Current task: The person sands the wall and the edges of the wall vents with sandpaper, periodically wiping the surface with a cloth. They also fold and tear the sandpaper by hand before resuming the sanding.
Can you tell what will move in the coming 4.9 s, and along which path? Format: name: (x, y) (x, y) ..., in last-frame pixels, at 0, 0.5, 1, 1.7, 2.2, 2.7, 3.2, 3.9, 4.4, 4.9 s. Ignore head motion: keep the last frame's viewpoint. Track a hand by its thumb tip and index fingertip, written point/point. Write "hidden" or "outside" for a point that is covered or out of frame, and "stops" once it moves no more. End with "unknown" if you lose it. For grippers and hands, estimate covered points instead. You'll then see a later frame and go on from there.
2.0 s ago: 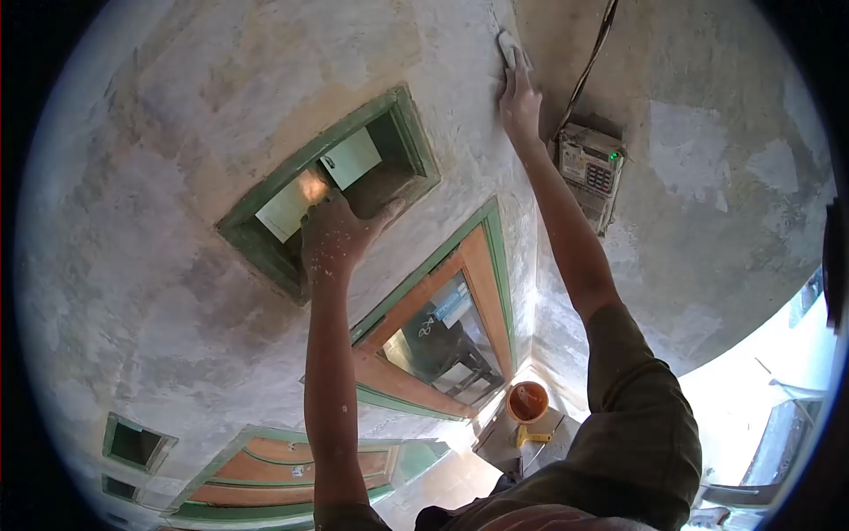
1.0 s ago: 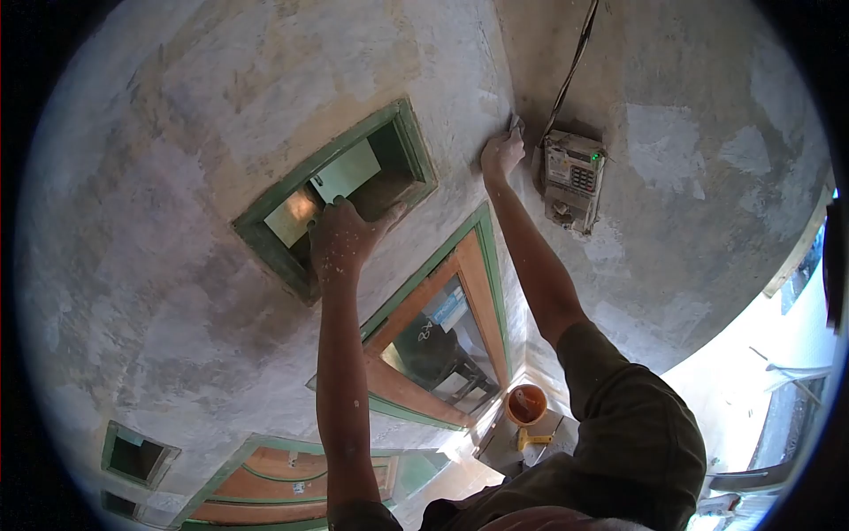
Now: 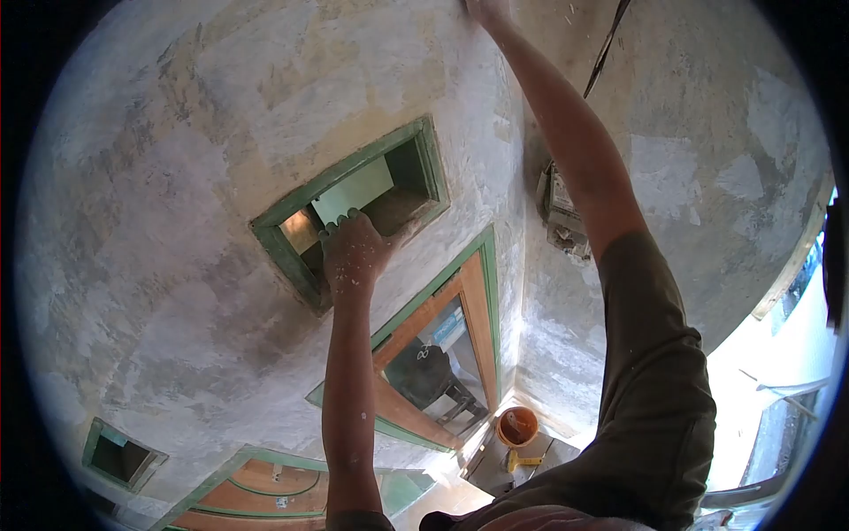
dusty folded sandpaper: (487, 127) (473, 276) (631, 268) (729, 109) (747, 93) (763, 78) (767, 117) (767, 112) (777, 100) (785, 89)
left hand: (415, 229)/(360, 233) (416, 227)/(359, 230) (414, 226)/(360, 217) (430, 204)/(392, 193) (579, 238)/(571, 231) (684, 204)/(691, 160) (679, 182)/(678, 135) (673, 179)/(673, 134) (675, 181)/(674, 136) (659, 179)/(662, 137)
right hand: outside (491, 281)/(483, 259) (650, 292)/(640, 273) (749, 165)/(741, 145) (764, 154)/(759, 137) (766, 139)/(760, 120) (765, 179)/(760, 156) (785, 169)/(780, 149) (795, 115)/(789, 93) (772, 110)/(768, 89)

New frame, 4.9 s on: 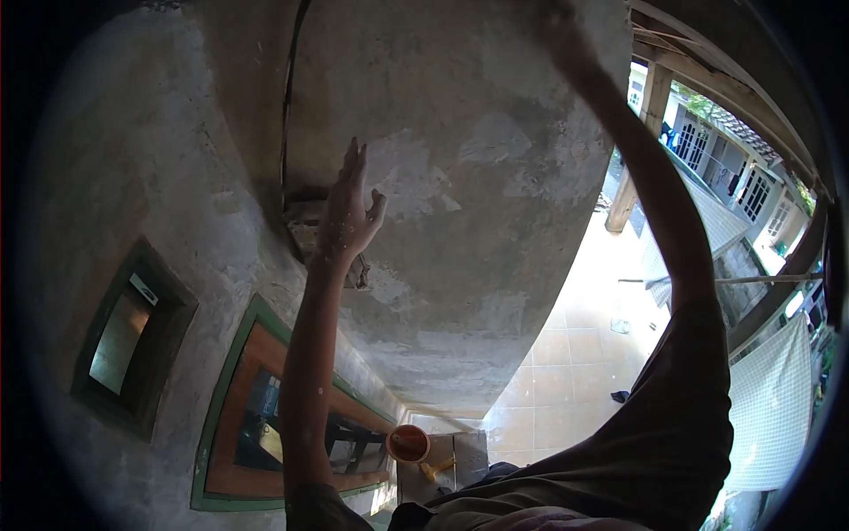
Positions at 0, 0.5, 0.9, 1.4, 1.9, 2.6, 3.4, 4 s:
dusty folded sandpaper: (554, 11) (440, 309) (447, 274) (405, 289) (408, 173) (356, 138) (364, 147) (348, 114)
left hand: (375, 190)/(363, 144) (457, 323)/(456, 272) (436, 293)/(441, 262) (418, 293)/(407, 279) (416, 197)/(411, 170) (386, 179)/(372, 158) (388, 187)/(375, 160) (385, 156)/(378, 122)
right hand: (536, 42)/(527, 22) (456, 305)/(441, 294) (466, 263)/(452, 244) (584, 194)/(612, 174) (598, 174)/(596, 166) stops

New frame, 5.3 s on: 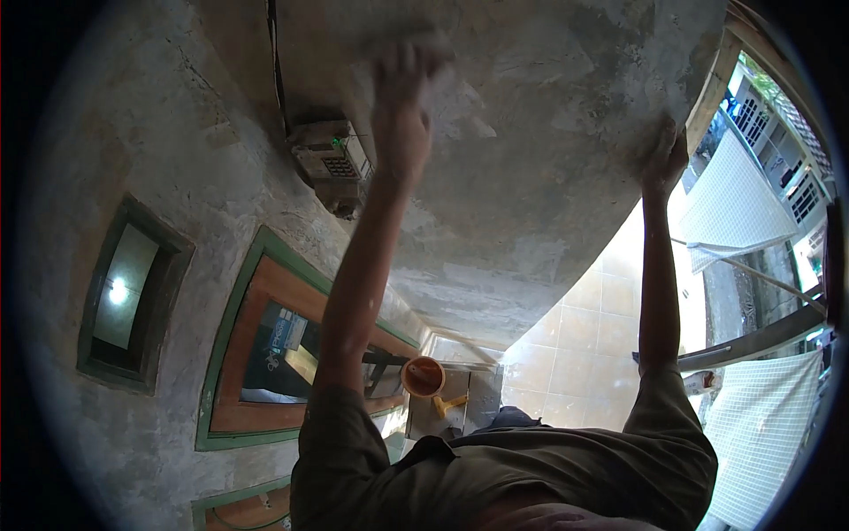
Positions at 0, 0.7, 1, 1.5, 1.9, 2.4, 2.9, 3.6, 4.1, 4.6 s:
dusty folded sandpaper: (417, 56) (534, 49) outside outside outside outside (698, 29) hidden (699, 27) hidden
left hand: (435, 95)/(450, 72) (506, 89)/(531, 65) (473, 15)/outside outside (615, 23)/(643, 14) outside outside unknown

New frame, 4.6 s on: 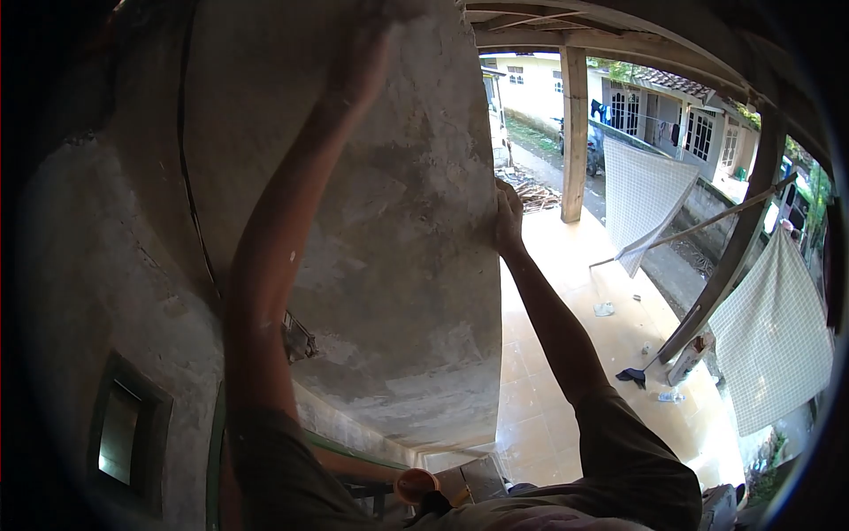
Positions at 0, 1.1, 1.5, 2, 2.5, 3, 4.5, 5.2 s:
dusty folded sandpaper: (405, 11) (471, 56) outside outside (382, 45) (325, 77) (474, 182) (419, 190)
left hand: (415, 47)/(436, 31) (447, 56)/(467, 54) (386, 16)/(411, 5) outside (352, 65)/(368, 50) (349, 106)/(363, 90) (461, 189)/(485, 182) (406, 213)/(418, 201)

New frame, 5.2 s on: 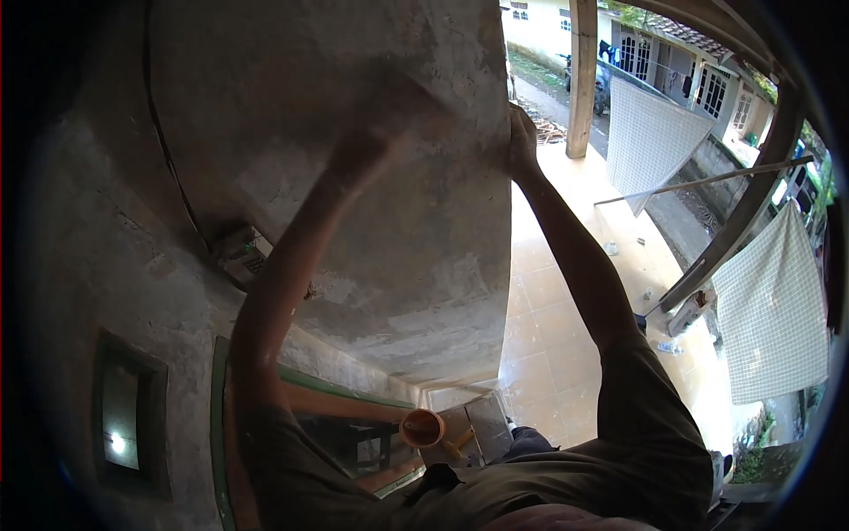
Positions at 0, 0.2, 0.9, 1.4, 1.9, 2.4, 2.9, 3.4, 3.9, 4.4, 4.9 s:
dusty folded sandpaper: (422, 106) (462, 169) (455, 231) (438, 249) (370, 369) (319, 417) (296, 441) (273, 467) (265, 475) (268, 479) (294, 513)
left hand: (407, 132)/(421, 118) (449, 184)/(463, 170) (451, 232)/(462, 223) (417, 260)/(422, 251) (361, 370)/(353, 361) (362, 429)/(335, 418) (334, 451)/(308, 447) (298, 480)/(293, 478) (276, 483)/(279, 478) (273, 490)/(281, 483) (294, 522)/(283, 518)
right hand: (513, 108)/(494, 104) (514, 107)/(493, 104) (516, 108)/(497, 103) (525, 136)/(525, 125) (378, 344)/(368, 356) (318, 411)/(318, 414) (296, 435)/(298, 437) (264, 457)/(267, 460) (267, 474)/(259, 467) (274, 481)/(265, 475) (288, 511)/(280, 505)

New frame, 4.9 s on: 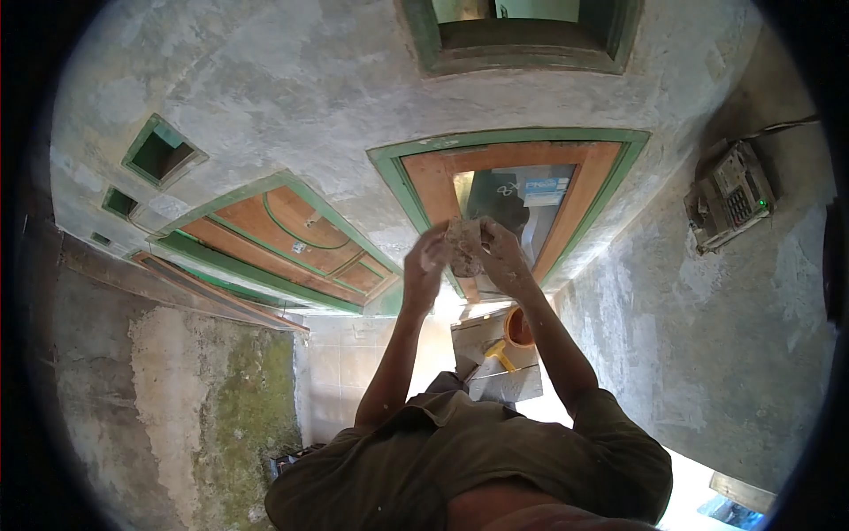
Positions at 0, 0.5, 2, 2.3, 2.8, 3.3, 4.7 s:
dusty folded sandpaper: (463, 247) (378, 252) (224, 142) (229, 127) (181, 98) (181, 63) (99, 65)
left hand: (450, 249)/(449, 228) (387, 267)/(381, 255) (230, 160)/(230, 137) (217, 146)/(217, 120) (193, 121)/(191, 93) (202, 83)/(210, 57) (145, 55)/(132, 28)
right hand: (466, 240)/(468, 225) (478, 40)/(469, 30) (489, 18)/(491, 21) (486, 19)/(488, 25) (485, 21)/(495, 29) (472, 20)/(489, 27) (463, 18)/(488, 20)

